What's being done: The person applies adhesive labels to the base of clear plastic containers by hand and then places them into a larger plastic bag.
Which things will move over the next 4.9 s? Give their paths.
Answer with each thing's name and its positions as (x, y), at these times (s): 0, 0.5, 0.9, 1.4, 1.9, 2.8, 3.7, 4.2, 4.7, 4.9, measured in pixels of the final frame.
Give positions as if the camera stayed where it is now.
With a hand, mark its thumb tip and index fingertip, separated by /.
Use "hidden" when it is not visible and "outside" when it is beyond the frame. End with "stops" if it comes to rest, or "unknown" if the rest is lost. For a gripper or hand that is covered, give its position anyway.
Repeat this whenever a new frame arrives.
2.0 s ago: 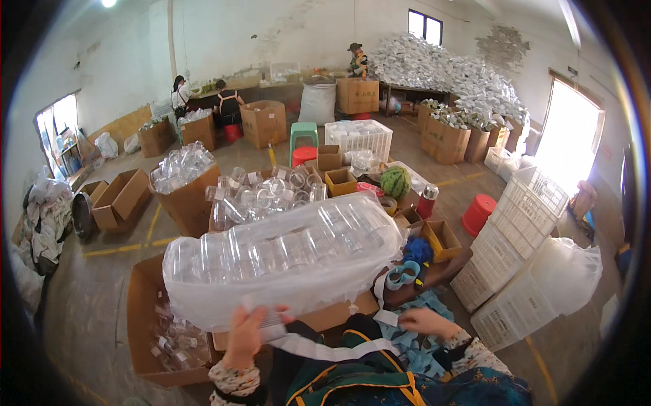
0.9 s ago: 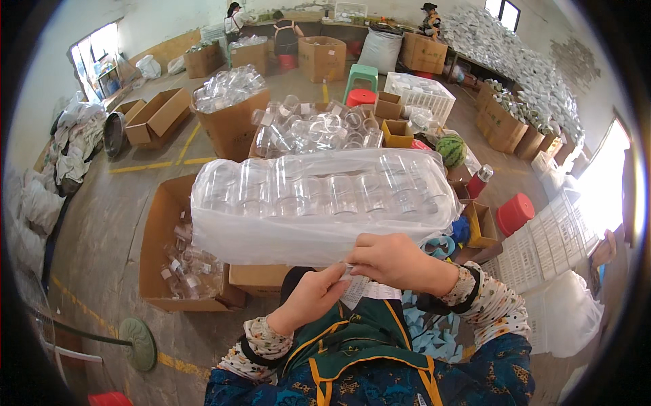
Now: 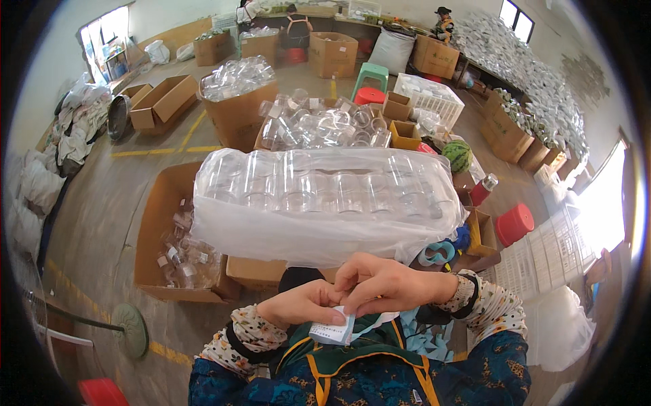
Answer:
label strip with blue backing: (336, 327) (328, 281) (324, 282) (330, 281) (327, 279) (330, 333) (313, 298) stops
clear plastic jar: (302, 189) (302, 189) (302, 189) (302, 189) (302, 189) (302, 189) (302, 189) (302, 189) (286, 138) (176, 119)
white printed label: (331, 327) (379, 181) (347, 189) stops
white printed label: hidden hidden hidden hidden hidden (322, 323) (324, 163) (307, 165) (287, 137) (163, 124)
left hand: (343, 317)/(353, 317) (326, 267)/(323, 263) (319, 263)/(318, 259) (323, 268)/(322, 263) (323, 264)/(322, 259) (322, 313)/(340, 306) (300, 284)/(303, 284) (305, 286)/(307, 289) (300, 290)/(302, 291) (305, 291)/(306, 294)
right hand: (363, 315)/(350, 309) (380, 170)/(373, 158) (350, 185)/(341, 179) (347, 188)/(337, 177) (326, 230)/(319, 215) (344, 311)/(322, 307) (331, 152)/(327, 139) (312, 166)/(296, 144) (283, 109)/(281, 104) (253, 83)/(249, 65)

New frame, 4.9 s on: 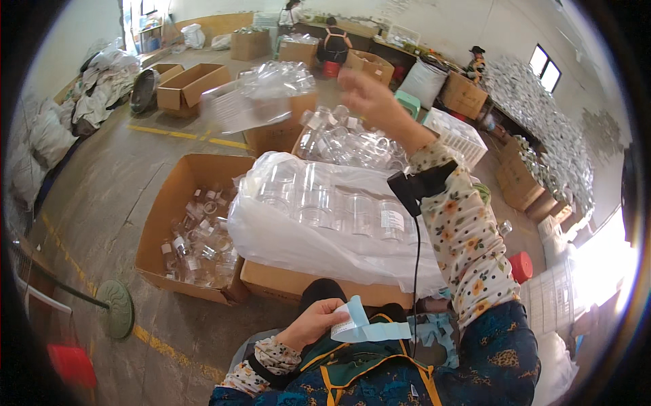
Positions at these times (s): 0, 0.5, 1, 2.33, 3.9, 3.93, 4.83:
label strip with blue backing: (356, 325) (358, 320) (365, 322) (366, 343) (345, 321) (344, 321) (364, 323)
clear plastic jar: (392, 219) (402, 203) hidden hidden hidden hidden hidden
white printed label: (392, 219) (405, 203) hidden hidden hidden hidden hidden
white printed label: hidden hidden hidden (355, 335) (361, 210) stops
left hand: (348, 312)/(347, 315) (342, 313)/(342, 317) (352, 312)/(350, 311) (359, 325)/(373, 320) (334, 310)/(342, 310) (334, 310)/(342, 310) (347, 325)/(348, 318)
right hand: (343, 97)/(339, 77) (395, 178)/(401, 180) (352, 306)/(330, 287) (375, 328)/(370, 323) (367, 211)/(357, 198) (367, 212)/(357, 199) (383, 309)/(367, 285)

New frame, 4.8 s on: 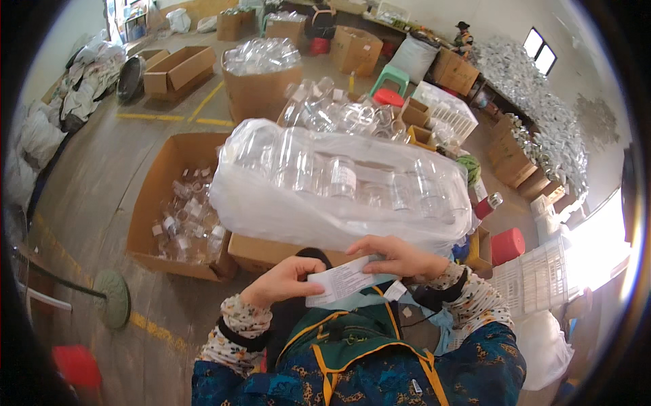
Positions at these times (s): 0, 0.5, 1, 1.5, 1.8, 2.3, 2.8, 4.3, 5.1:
label strip with blue backing: (343, 287) (342, 311) (309, 275) (305, 280) (306, 273) (302, 290) (301, 291) (317, 305) (306, 288)
clear plastic jar: (342, 179) (342, 179) (342, 179) (342, 179) (342, 179) (343, 167) (344, 153) hidden hidden
clear plastic jar: (296, 161) (296, 161) (296, 161) (296, 161) (296, 161) (332, 168) (327, 142) hidden hidden
white printed label: hidden (333, 301) (356, 188) (298, 147) (303, 154) hidden hidden hidden hidden
white printed label: hidden hidden hidden hidden hidden hidden hidden (316, 298) (307, 170)
left hand: (325, 289)/(327, 282) (336, 294)/(347, 292) (301, 272)/(310, 269) (294, 272)/(305, 271) (291, 271)/(303, 271) (293, 275)/(305, 274) (295, 278)/(307, 276) (315, 296)/(328, 293) (299, 281)/(309, 279)
right hand: (363, 272)/(345, 246) (353, 297)/(340, 285) (362, 175)/(363, 165) (300, 148)/(289, 137) (299, 145)/(294, 118) (340, 148)/(334, 146) (347, 122)/(337, 117) (337, 287)/(334, 277) (313, 170)/(304, 160)

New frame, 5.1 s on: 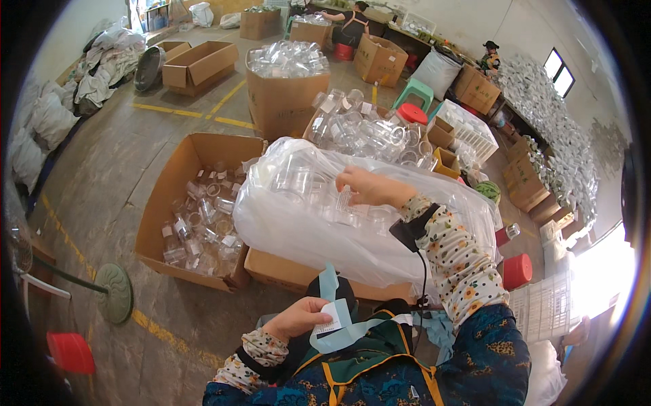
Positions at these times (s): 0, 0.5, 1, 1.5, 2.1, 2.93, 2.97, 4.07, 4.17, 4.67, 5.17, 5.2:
label strip with blue backing: (336, 323) (337, 321) (343, 325) (361, 311) (373, 356) (342, 326) (341, 326) (418, 352) (417, 356) (375, 320) (372, 328) (373, 328)
clear plastic jar: (295, 180) (322, 192) (390, 203) (378, 218) stops
white printed label: hidden hidden hidden hidden (366, 348) (379, 214) stops
white printed label: hidden hidden hidden hidden hidden hidden hidden (413, 344) (412, 347) (479, 217) hidden hidden
left hand: (330, 315)/(340, 313) (332, 314)/(342, 312) (343, 316)/(352, 314) (356, 313)/(353, 303) (369, 345)/(380, 339) (338, 319)/(349, 314) (337, 319)/(348, 314) (418, 343)/(425, 336) (413, 346)/(420, 339) (368, 315)/(374, 311) (370, 319)/(376, 316) (370, 319)/(377, 316)
right hand: (351, 198)/(342, 186) (315, 151)/(314, 155) (396, 174)/(397, 179) (375, 303)/(360, 283) (391, 344)/(386, 337) (385, 213)/(376, 199) (384, 212)/(377, 198) (427, 338)/(425, 332) (426, 342)/(427, 336) (483, 207)/(481, 201) (463, 211)/(456, 203) (462, 211)/(455, 202)

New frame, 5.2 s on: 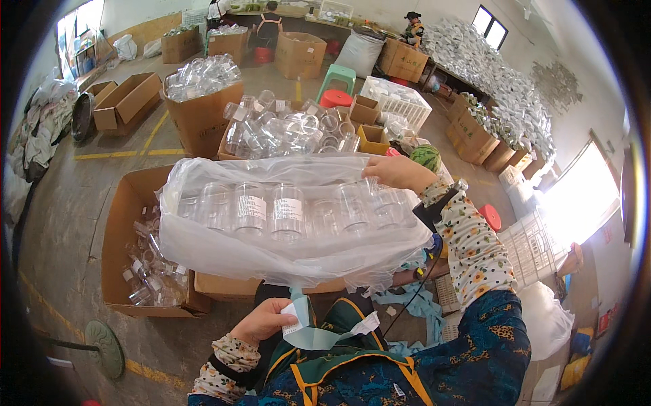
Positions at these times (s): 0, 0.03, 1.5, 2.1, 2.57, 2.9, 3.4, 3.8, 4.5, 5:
label strip with blue backing: (303, 325) (303, 325) (344, 335) (316, 315) (315, 318) (314, 317) (318, 321) (287, 321) (282, 326) (270, 326)
clear plastic jar: (288, 212) (288, 212) (288, 212) (288, 212) (288, 212) (288, 212) (288, 212) (288, 212) (288, 212) (199, 156)
clear plastic jar: (250, 209) (250, 209) (250, 209) (250, 209) (250, 209) (250, 209) (250, 209) (250, 209) (250, 209) (159, 154)
clear plastic jar: (384, 199) (384, 199) (384, 199) (384, 199) (384, 199) (384, 199) (380, 192) (281, 146) hidden hidden
clear plastic jar: (416, 200) (416, 200) (416, 200) (416, 200) (416, 200) (416, 200) (404, 196) (283, 164) hidden hidden
white printed label: hidden hidden (339, 330) (423, 190) (410, 192) (412, 192) hidden hidden hidden hidden
left hand: (296, 316)/(305, 312) (296, 316)/(305, 312) (343, 330)/(350, 321) (308, 310)/(316, 304) (310, 311)/(318, 307) (310, 311)/(317, 306) (307, 315)/(317, 307) (279, 316)/(289, 310) (271, 324)/(282, 319) (263, 325)/(273, 319)
right hand: (381, 182)/(371, 176) (380, 182)/(369, 175) (354, 321)/(343, 315) (425, 177)/(421, 171) (414, 187)/(401, 184) (408, 182)/(401, 167) (383, 170)/(381, 173) (321, 116)/(328, 120) (268, 192)/(263, 179) (199, 124)/(204, 121)

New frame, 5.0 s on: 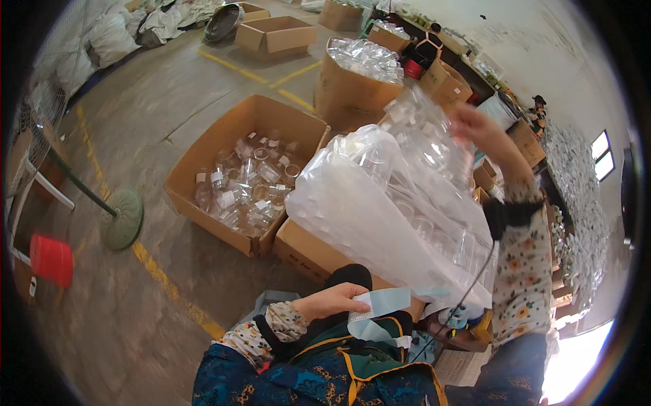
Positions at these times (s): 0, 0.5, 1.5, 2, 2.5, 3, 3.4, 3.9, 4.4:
label strip with blue backing: (371, 310) (382, 313) (434, 361) (415, 333) (415, 331) (421, 336) (439, 332) (428, 352) (422, 321)
white printed label: hidden hidden (443, 354) (496, 253) (469, 251) (472, 255) stops
white printed label: hidden hidden hidden hidden hidden hidden hidden (420, 344) (512, 261)
left hand: (369, 306)/(375, 305) (380, 308)/(381, 303) (434, 354)/(435, 351) (400, 327)/(402, 325) (400, 327)/(401, 327) (410, 329)/(408, 328) (423, 332)/(427, 324) (419, 345)/(425, 341) (407, 316)/(406, 316)
right hand: (450, 124)/(449, 123) (371, 284)/(356, 254) (449, 352)/(455, 344) (503, 253)/(505, 245) (471, 252)/(470, 242) (468, 263)/(471, 253) (451, 326)/(454, 299) (435, 341)/(435, 334) (516, 258)/(520, 247)

